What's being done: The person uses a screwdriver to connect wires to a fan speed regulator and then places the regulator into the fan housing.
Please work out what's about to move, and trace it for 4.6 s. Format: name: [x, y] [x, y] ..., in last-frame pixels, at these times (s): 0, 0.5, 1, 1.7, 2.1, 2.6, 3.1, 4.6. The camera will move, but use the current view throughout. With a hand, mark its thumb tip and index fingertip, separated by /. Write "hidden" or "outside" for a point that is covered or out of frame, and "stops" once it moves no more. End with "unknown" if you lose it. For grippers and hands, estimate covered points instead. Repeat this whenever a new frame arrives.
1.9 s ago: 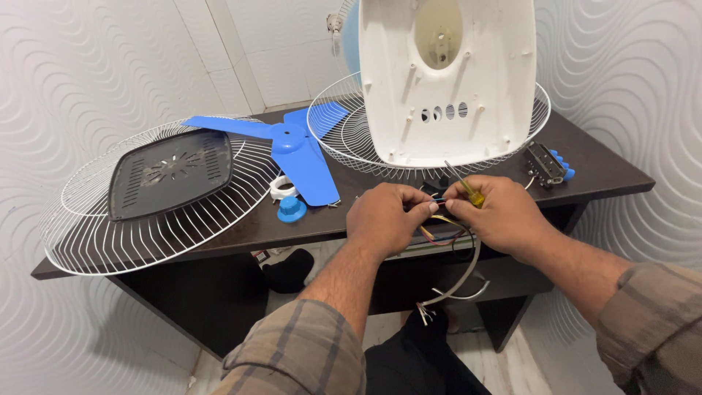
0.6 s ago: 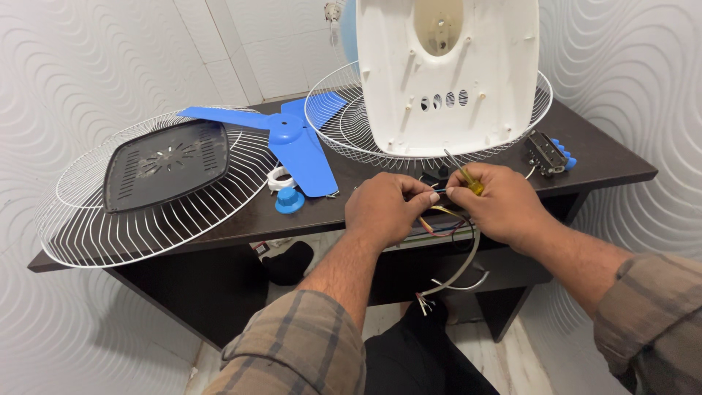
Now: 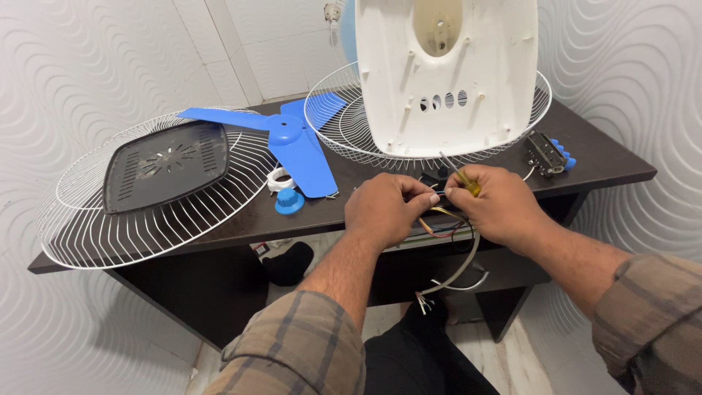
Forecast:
left hand: [438, 200]/[427, 202] [437, 199]/[426, 200] [438, 200]/[427, 202] [438, 198]/[427, 201] [438, 199]/[427, 202] [436, 199]/[427, 202] [436, 196]/[426, 199] [436, 225]/[415, 197]
right hand: [449, 192]/[452, 196] [446, 200]/[452, 199] [452, 193]/[457, 198] [445, 195]/[448, 199] [448, 194]/[451, 199] [458, 191]/[460, 195] [451, 192]/[453, 196] [440, 205]/[450, 204]

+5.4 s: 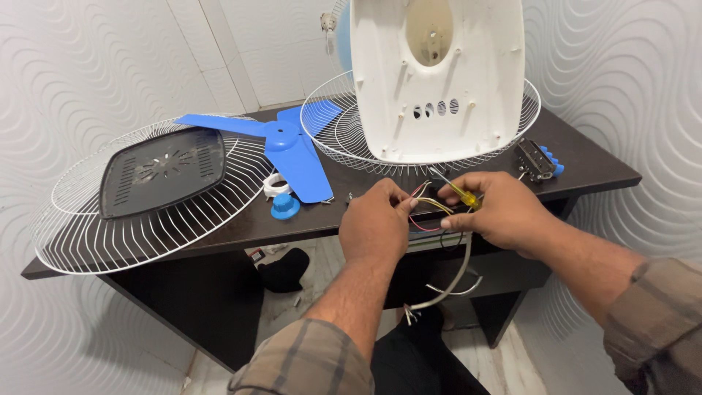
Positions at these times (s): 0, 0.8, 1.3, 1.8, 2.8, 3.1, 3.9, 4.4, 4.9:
yellow-handled screwdriver: [463, 194] [488, 203] [464, 193] [473, 189] [481, 170] [475, 170] [476, 181] [477, 183] [471, 183]
wire bundle with black capacitor: [439, 213] [443, 216] [441, 215] [442, 214] [450, 229] [453, 234] [454, 225] stops
left hand: [413, 202]/[403, 207] [413, 204]/[403, 211] [408, 206]/[403, 210] [413, 204]/[410, 201] [435, 199]/[417, 193] [436, 208]/[437, 175] [432, 199]/[420, 194] [433, 202]/[422, 196] [438, 210]/[426, 195]
right hand: [442, 224]/[438, 199] [474, 219]/[475, 208] [452, 207]/[456, 177] [459, 209]/[456, 179] [465, 184]/[455, 183] [460, 185]/[451, 187] [454, 188]/[448, 192] [453, 186]/[447, 199] [451, 196]/[447, 196]

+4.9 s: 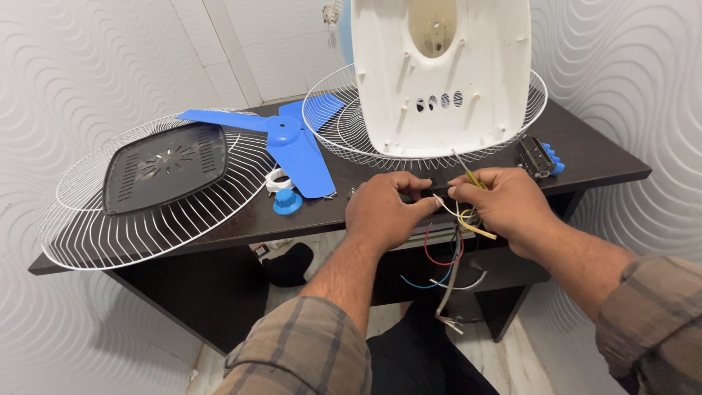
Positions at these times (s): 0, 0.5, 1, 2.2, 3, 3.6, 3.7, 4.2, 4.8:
yellow-handled screwdriver: [473, 179] [474, 185] [475, 183] [458, 180] [454, 178] [454, 177] [453, 176] [456, 173] [480, 130]
wire bundle with black capacitor: [455, 224] [457, 226] [456, 228] [457, 227] [458, 227] [459, 227] [460, 227] [457, 226] [450, 199]
left hand: [440, 206]/[427, 191] [437, 202]/[425, 191] [436, 207]/[427, 191] [439, 200]/[428, 193] [438, 201]/[431, 194] [437, 200]/[428, 194] [438, 203]/[428, 195] [439, 199]/[430, 179] [441, 177]/[449, 198]
right hand: [453, 192]/[449, 192] [450, 200]/[451, 194] [457, 200]/[451, 191] [447, 188]/[454, 204] [444, 186]/[453, 205] [447, 186]/[453, 203] [449, 185]/[454, 202] [451, 177]/[445, 192] [452, 138]/[456, 133]

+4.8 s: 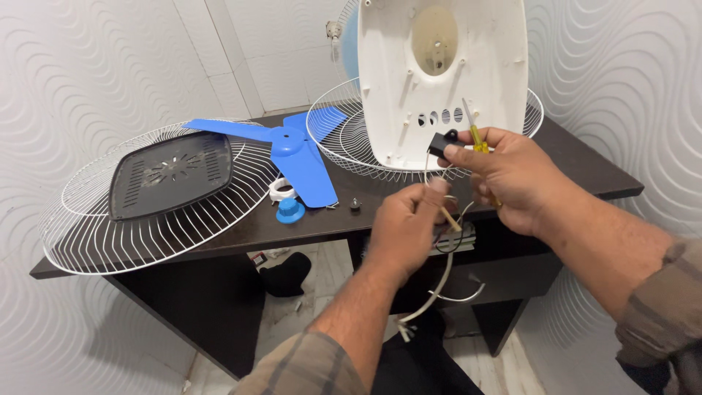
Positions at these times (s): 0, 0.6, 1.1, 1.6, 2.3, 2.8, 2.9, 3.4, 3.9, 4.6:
yellow-handled screwdriver: [478, 143] [456, 181] [472, 165] [474, 139] [465, 148] [525, 150] [551, 149] [552, 146] [610, 128] [507, 108]
wire bundle with black capacitor: [450, 208] [426, 178] [437, 194] [441, 170] [420, 156] [418, 158] [419, 158] [420, 157] [423, 151] [418, 123]
speed regulator with blue buttons: [533, 172] [533, 172] [533, 172] [533, 172] [533, 172] [533, 172] [533, 172] [515, 177] [559, 128] [478, 133]
left hand: [440, 187]/[449, 208] [413, 153]/[424, 152] [420, 174]/[413, 153] [429, 146]/[415, 144] [404, 131]/[400, 125] [396, 136]/[389, 129] [396, 137]/[389, 131] [396, 136]/[389, 128] [401, 130]/[393, 124] [392, 107]/[384, 104]
right hand: [452, 150]/[455, 145] [427, 197]/[419, 188] [449, 175]/[443, 175] [450, 150]/[445, 153] [432, 168]/[446, 154] [491, 139]/[516, 155] [514, 141]/[539, 167] [501, 180]/[545, 169] [563, 138]/[588, 139] [461, 148]/[486, 117]

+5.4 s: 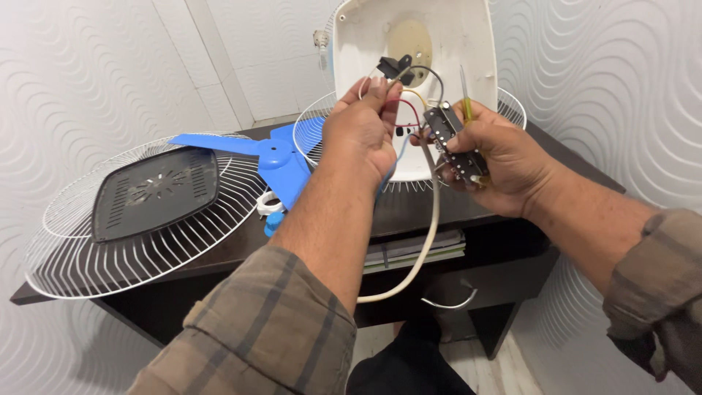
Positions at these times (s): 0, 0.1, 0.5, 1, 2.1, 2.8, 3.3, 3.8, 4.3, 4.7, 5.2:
yellow-handled screwdriver: [467, 110] [465, 108] [468, 81] [492, 64] [471, 73] [461, 69] [467, 64] [462, 65] [464, 68] [454, 64] [453, 67]
wire bundle with black capacitor: [409, 103] [405, 102] [406, 76] [417, 69] [416, 67] [419, 68] [419, 63] stops
speed regulator with blue buttons: [456, 145] [454, 145] [450, 116] [459, 89] [439, 99] [434, 104] [435, 95] [433, 99] stops
left hand: [379, 80]/[373, 80] [376, 75]/[369, 76] [380, 54]/[379, 43] [378, 65]/[378, 86] [359, 109]/[322, 84] [375, 138]/[342, 107] [410, 114]/[394, 59] [405, 118]/[392, 70] [411, 119]/[409, 68] [416, 114]/[396, 49] [434, 126]/[406, 90]
right hand: [453, 142]/[444, 121] [454, 143]/[452, 122] [450, 116]/[450, 91] [456, 78]/[468, 77] [432, 88]/[450, 76] [430, 94]/[458, 63] [431, 84]/[448, 65] [428, 89]/[442, 55] [425, 92]/[446, 62] [425, 88]/[427, 66] [426, 92]/[431, 61]

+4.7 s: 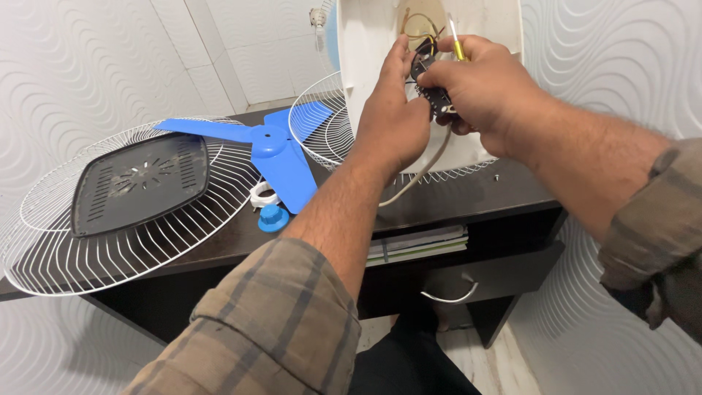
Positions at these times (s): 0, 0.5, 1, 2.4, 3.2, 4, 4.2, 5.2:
yellow-handled screwdriver: [458, 49] [457, 53] [461, 56] [478, 43] [505, 65] [499, 62] [502, 63] [508, 62]
speed regulator with blue buttons: [433, 88] [437, 91] [438, 87] [419, 100] [407, 88] [410, 82] [417, 76] [429, 65]
left hand: [417, 102]/[398, 33] [436, 115]/[407, 77] [451, 117]/[425, 84] [382, 102]/[409, 90] [368, 95]/[398, 92] [371, 81]/[404, 88] [378, 82]/[410, 87] [431, 107]/[400, 65]
right hand: [427, 75]/[430, 52] [429, 79]/[434, 47] [449, 63]/[443, 41] [463, 47]/[457, 59] [450, 71]/[485, 71] [441, 74]/[478, 65] [444, 70]/[481, 67] [453, 65]/[488, 66]

